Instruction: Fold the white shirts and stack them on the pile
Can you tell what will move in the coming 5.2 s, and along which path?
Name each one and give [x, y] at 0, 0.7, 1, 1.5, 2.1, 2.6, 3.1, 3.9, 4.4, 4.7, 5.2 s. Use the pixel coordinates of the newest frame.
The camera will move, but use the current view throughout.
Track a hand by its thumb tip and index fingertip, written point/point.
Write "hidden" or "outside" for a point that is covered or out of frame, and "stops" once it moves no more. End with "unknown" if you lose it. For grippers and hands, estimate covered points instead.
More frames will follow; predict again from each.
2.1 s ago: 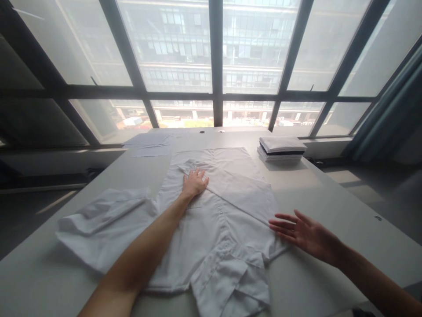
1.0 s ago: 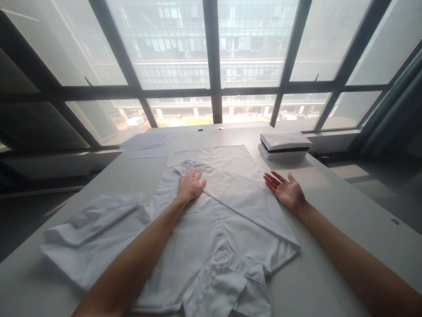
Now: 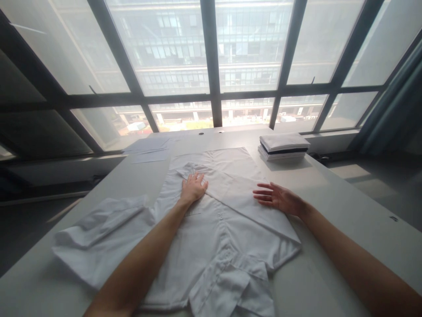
right hand: [268, 184]/[257, 185] [286, 173]/[273, 172] [280, 175]/[266, 176] [273, 194]/[267, 209] [283, 175]/[269, 176] [289, 172]/[271, 173] [286, 173]/[266, 177] [280, 176]/[264, 181] [280, 176]/[264, 181] [287, 173]/[273, 174] [281, 175]/[266, 178]

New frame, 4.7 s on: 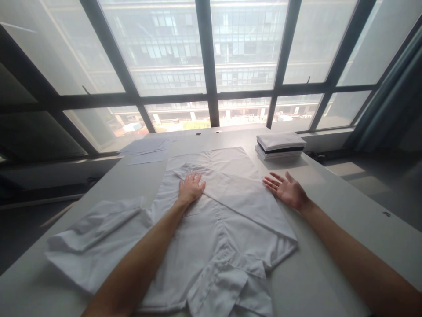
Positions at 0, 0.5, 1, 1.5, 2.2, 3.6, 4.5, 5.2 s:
right hand: [284, 172]/[271, 173] [278, 174]/[264, 177] [268, 196]/[260, 204] [270, 186]/[260, 187] [277, 179]/[270, 174] [272, 203]/[271, 213] [279, 176]/[272, 177] [276, 178]/[271, 178]

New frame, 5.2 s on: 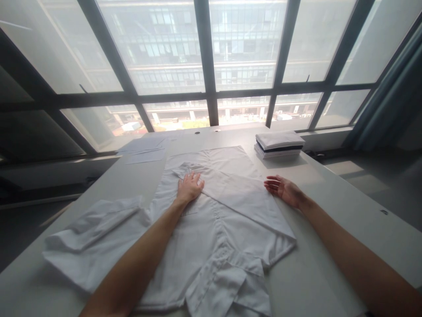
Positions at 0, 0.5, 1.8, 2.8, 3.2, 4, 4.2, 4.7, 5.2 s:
right hand: [275, 176]/[269, 177] [275, 177]/[270, 177] [272, 176]/[262, 180] [270, 189]/[262, 197] [268, 198]/[266, 211] [276, 174]/[267, 175] stops

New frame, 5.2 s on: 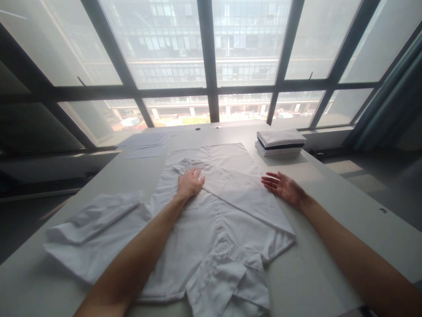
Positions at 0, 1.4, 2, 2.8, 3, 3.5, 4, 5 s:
white long-sleeved shirt: [217, 215] [217, 215] [217, 215] [217, 215] [217, 215] [217, 215] [217, 215] [227, 213]
right hand: [276, 173]/[267, 173] [277, 173]/[265, 173] [280, 204]/[264, 209] [276, 173]/[261, 174] [274, 173]/[260, 176] [268, 178]/[259, 180] [269, 186]/[262, 189] [275, 182]/[269, 180]

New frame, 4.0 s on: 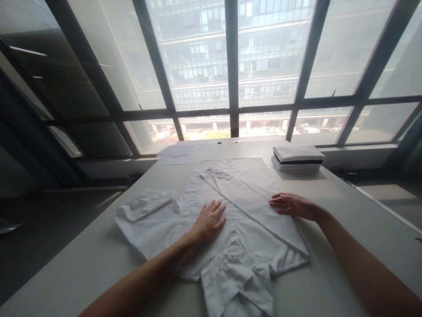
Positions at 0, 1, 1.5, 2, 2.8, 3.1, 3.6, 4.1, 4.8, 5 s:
white long-sleeved shirt: [232, 222] [241, 221] [237, 219] [229, 224] [232, 220] stops
left hand: [224, 219]/[226, 208] [152, 207]/[150, 204] [156, 204]/[155, 197] [185, 217]/[192, 209] [161, 205]/[168, 203] [184, 222]/[191, 219] [183, 219]/[189, 210] [181, 215]/[184, 203] [183, 219]/[190, 207] [190, 242]/[193, 217]
right hand: [281, 196]/[274, 199] [288, 194]/[282, 191] [261, 189]/[255, 190] [188, 200]/[192, 208] [249, 162]/[250, 157] [255, 165]/[257, 161] [255, 154]/[256, 151] [257, 158]/[258, 156] [259, 167]/[259, 164] [262, 169]/[263, 165]

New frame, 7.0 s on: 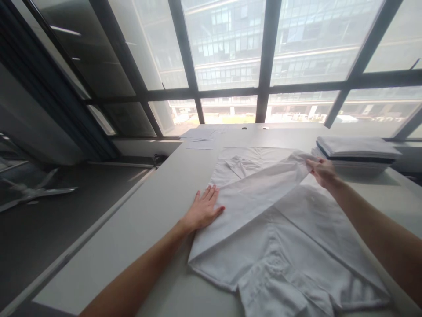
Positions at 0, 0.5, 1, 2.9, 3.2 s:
left hand: [223, 206]/[219, 189] [224, 204]/[223, 188] [237, 226]/[243, 208] [222, 248]/[232, 228] [220, 242]/[231, 222]
right hand: [303, 161]/[307, 158] [309, 163]/[310, 160] [337, 171]/[335, 169] [349, 175]/[348, 177] [347, 177]/[344, 174]

